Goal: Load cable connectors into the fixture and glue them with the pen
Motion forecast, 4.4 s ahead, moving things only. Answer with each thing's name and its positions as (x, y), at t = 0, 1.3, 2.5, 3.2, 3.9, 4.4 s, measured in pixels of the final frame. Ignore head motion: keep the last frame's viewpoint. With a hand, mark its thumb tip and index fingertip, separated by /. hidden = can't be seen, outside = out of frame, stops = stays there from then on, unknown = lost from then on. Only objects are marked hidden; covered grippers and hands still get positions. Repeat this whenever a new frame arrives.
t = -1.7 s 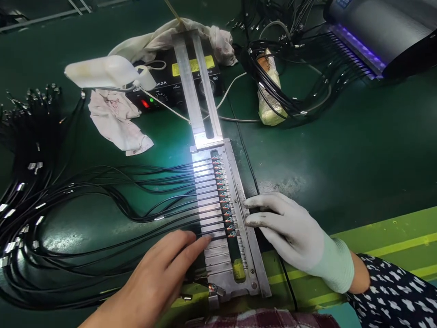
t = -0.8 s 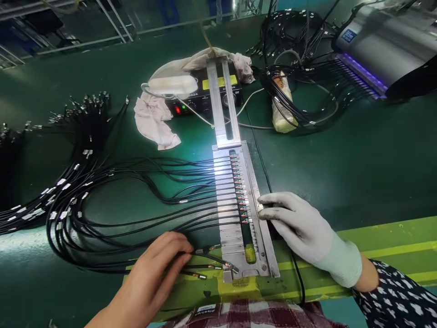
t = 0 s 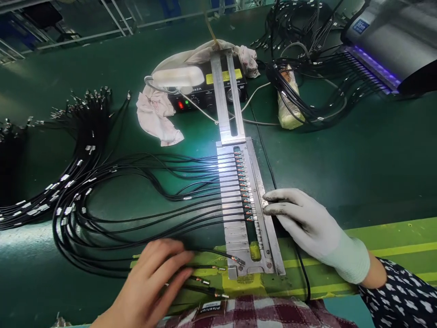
black cable with metal connector: (201, 251) (232, 224) (219, 225) stops
black cable with metal connector: (198, 267) hidden (192, 252) (240, 233) (234, 228) (217, 228)
left hand: (182, 269)/(195, 260) (215, 235)/(230, 225) (184, 261)/(192, 259) (223, 246)/(235, 233) (219, 248)/(240, 234) (190, 273)/(202, 270)
right hand: (280, 214)/(265, 212) (281, 211)/(268, 210) (283, 217)/(269, 218) (283, 213)/(270, 214) (284, 212)/(270, 212) (271, 276)/(260, 233)

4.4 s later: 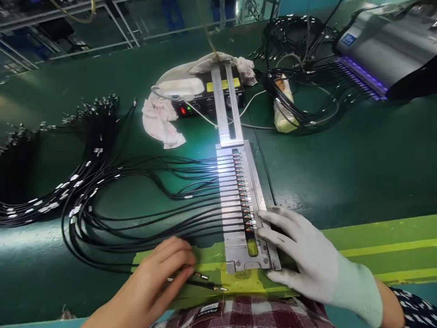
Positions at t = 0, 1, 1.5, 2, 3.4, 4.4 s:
black cable with metal connector: (194, 273) (232, 226) (210, 225) stops
black cable with metal connector: (197, 283) (197, 283) (197, 283) (197, 283) (205, 280) (233, 231)
left hand: (189, 267)/(200, 264) (202, 229)/(226, 222) unknown
right hand: (266, 271)/(255, 230) (266, 197)/(259, 186) (267, 199)/(260, 190) (271, 202)/(263, 193) (269, 196)/(262, 198) (269, 195)/(262, 198)

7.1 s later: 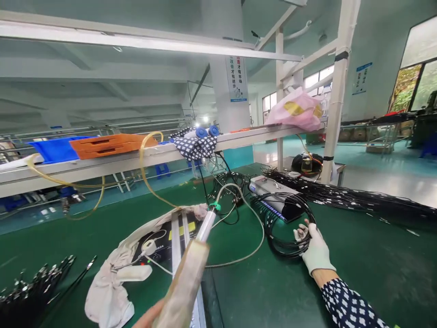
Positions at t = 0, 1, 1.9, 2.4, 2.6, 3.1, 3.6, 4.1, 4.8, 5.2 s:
black glue syringe pen: (204, 232) (322, 305) (287, 269) (249, 247) (237, 272) (236, 282) (224, 301) (220, 308) stops
plastic-wrapped cardboard tube: (184, 287) outside (226, 241) stops
coiled bundle of black cables: (287, 226) (238, 238) stops
left hand: (184, 283)/(185, 267) outside/(293, 296) (238, 264)/(232, 247) (166, 303)/(168, 298) (173, 299)/(175, 295) (174, 304)/(171, 311) (175, 307)/(173, 313) (168, 312)/(175, 312) outside/(176, 306) outside/(177, 307)
right hand: (309, 222)/(303, 221) (323, 267)/(296, 264) (284, 249)/(267, 263) (229, 259)/(232, 258) (217, 281)/(222, 284) (213, 305)/(218, 293) (198, 313)/(195, 303) (201, 322)/(196, 309) (199, 319)/(195, 306) (200, 320)/(195, 306)

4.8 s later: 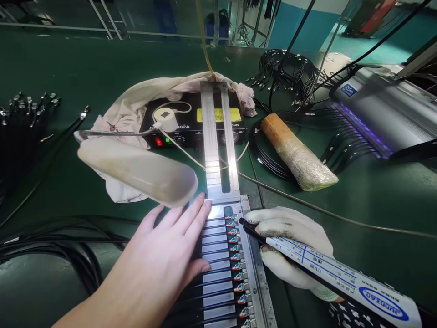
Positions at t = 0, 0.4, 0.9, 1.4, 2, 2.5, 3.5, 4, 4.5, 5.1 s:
black glue syringe pen: (328, 273) (329, 272) (330, 273) (326, 267) (333, 275) (327, 267) (338, 286) (340, 286) (339, 284) (333, 276)
right hand: (260, 247)/(257, 235) (263, 250)/(259, 236) (265, 248)/(261, 237) (262, 245)/(259, 233) (265, 249)/(262, 238) (263, 247)/(259, 235) (267, 257)/(263, 247) (269, 257)/(263, 247) (269, 256)/(264, 245) (265, 255)/(263, 241)

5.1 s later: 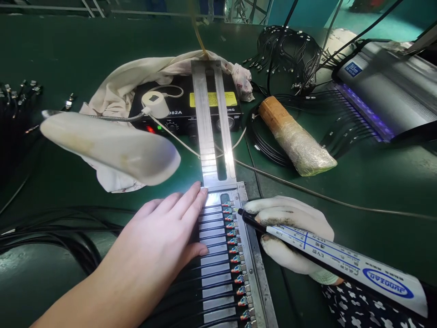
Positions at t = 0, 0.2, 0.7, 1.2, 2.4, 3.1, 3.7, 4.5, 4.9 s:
black glue syringe pen: (326, 255) (345, 274) (335, 272) (337, 276) (347, 294) (343, 288) (342, 285) (353, 308) (346, 298)
right hand: (260, 238)/(257, 224) (273, 248)/(267, 235) (266, 245)/(260, 236) (269, 251)/(262, 244) (276, 261)/(267, 254) (273, 258)/(265, 252) (273, 256)/(265, 248) (283, 276)/(275, 267) (277, 267)/(268, 259)

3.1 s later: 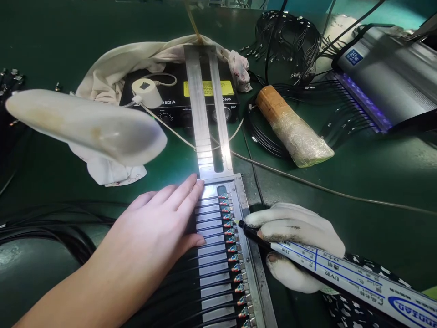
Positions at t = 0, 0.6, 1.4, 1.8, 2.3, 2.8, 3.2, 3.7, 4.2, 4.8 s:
black glue syringe pen: (337, 272) (335, 270) (346, 291) (339, 282) (343, 285) (339, 279) (355, 295) (345, 296) (347, 301) (345, 294)
right hand: (269, 246)/(261, 241) (268, 244)/(261, 237) (278, 263)/(270, 254) (272, 255)/(263, 248) (275, 257)/(265, 253) (272, 254)/(265, 247) (286, 268)/(276, 257) (276, 270)/(267, 260) (278, 274)/(269, 267) (276, 266)/(267, 259)

